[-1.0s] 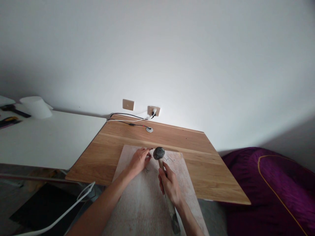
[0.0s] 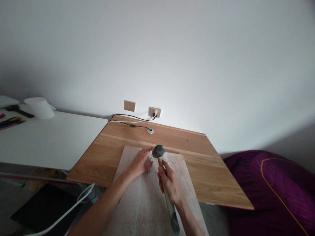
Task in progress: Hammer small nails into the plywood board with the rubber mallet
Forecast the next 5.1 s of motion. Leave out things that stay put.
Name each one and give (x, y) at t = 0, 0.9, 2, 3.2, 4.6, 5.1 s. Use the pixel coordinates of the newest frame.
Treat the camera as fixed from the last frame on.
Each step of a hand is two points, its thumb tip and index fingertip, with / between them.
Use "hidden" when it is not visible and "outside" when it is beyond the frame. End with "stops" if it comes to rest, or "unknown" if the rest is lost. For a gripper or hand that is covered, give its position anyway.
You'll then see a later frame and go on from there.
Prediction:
rubber mallet: (162, 168) (158, 168) (162, 169) (162, 169) (172, 186) (173, 187)
left hand: (151, 161)/(155, 150) (150, 161)/(154, 150) (148, 160)/(153, 152) (149, 160)/(153, 151) (151, 160)/(154, 157) (145, 165)/(151, 164)
right hand: (158, 166)/(156, 164) (154, 167)/(154, 165) (158, 167)/(156, 165) (158, 169)/(157, 166) (170, 186)/(167, 182) (170, 186)/(167, 181)

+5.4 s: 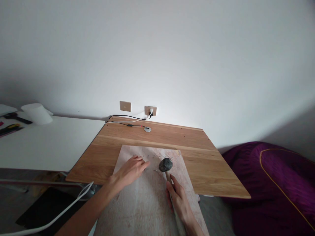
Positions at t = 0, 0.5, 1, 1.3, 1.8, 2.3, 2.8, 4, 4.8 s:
rubber mallet: (169, 181) (170, 180) (169, 180) (169, 180) (169, 180) (169, 180) (163, 173) (154, 165) (153, 163)
small metal nail: (143, 163) (141, 155) (141, 154) (143, 155) (144, 156) (144, 155) (144, 154) stops
left hand: (142, 167)/(149, 168) (140, 156)/(144, 154) (141, 155)/(143, 156) (143, 156)/(144, 157) (143, 156)/(145, 158) (143, 156)/(145, 158) (141, 156)/(146, 148) stops
right hand: (166, 179)/(164, 177) (167, 180)/(165, 175) (168, 180)/(166, 175) (167, 180)/(164, 176) (166, 180)/(165, 176) (165, 180)/(165, 177) (158, 172)/(158, 170) (149, 162)/(149, 161) (148, 163)/(148, 160)

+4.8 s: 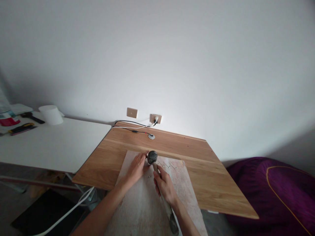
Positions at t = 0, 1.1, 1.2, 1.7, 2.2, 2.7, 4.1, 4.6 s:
rubber mallet: (157, 172) (159, 172) (160, 173) (157, 171) (157, 172) (157, 172) (171, 188) (170, 188)
left hand: (147, 164)/(149, 154) (146, 164)/(151, 155) (145, 163)/(150, 155) (145, 164)/(150, 156) (146, 165)/(151, 155) (145, 163)/(150, 156) (152, 174)/(154, 167) (152, 176)/(151, 170)
right hand: (152, 171)/(151, 168) (154, 171)/(154, 168) (155, 171)/(154, 168) (153, 170)/(152, 167) (152, 170)/(151, 168) (153, 171)/(152, 170) (168, 187)/(166, 183) (168, 187)/(166, 183)

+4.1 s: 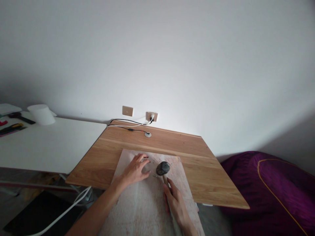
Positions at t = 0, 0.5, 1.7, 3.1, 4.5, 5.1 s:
small metal nail: (146, 170) (146, 168) (140, 155) (140, 156) (138, 154) (135, 153)
left hand: (148, 171)/(150, 164) (148, 173)/(147, 168) (141, 155)/(138, 158) (138, 158)/(141, 156) (134, 157)/(140, 154) (133, 156)/(139, 153)

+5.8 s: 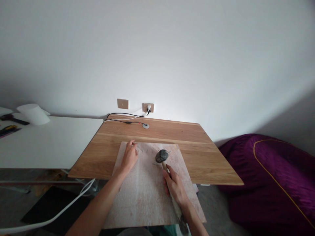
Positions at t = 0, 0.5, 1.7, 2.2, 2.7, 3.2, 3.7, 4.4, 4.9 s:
rubber mallet: (166, 170) (166, 170) (166, 170) (166, 170) (166, 170) (166, 170) (150, 158) (149, 157) (145, 158)
small metal nail: (135, 144) (136, 147) (139, 150) stops
left hand: (133, 150)/(139, 145) (135, 149)/(138, 147) (138, 151)/(143, 148) (137, 151)/(142, 147) (139, 150)/(139, 150) (138, 150)/(138, 152) (140, 152)/(140, 142) (138, 150)/(140, 144) (140, 151)/(139, 140)
right hand: (163, 169)/(161, 167) (163, 169)/(161, 167) (164, 169)/(161, 167) (163, 169)/(161, 167) (163, 169)/(161, 167) (163, 169)/(161, 168) (145, 155)/(144, 156) (143, 154)/(143, 154) (140, 155)/(140, 156)

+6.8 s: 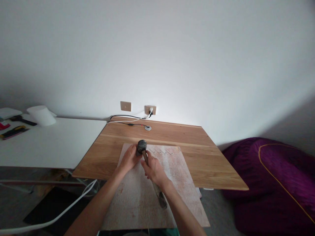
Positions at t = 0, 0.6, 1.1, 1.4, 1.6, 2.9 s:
rubber mallet: hidden (148, 158) (151, 156) (150, 155) (149, 157) (165, 164)
left hand: (140, 154)/(141, 148) (140, 153)/(141, 148) (139, 152)/(142, 148) (140, 152)/(141, 146) (142, 153)/(140, 142) (139, 152)/(142, 146)

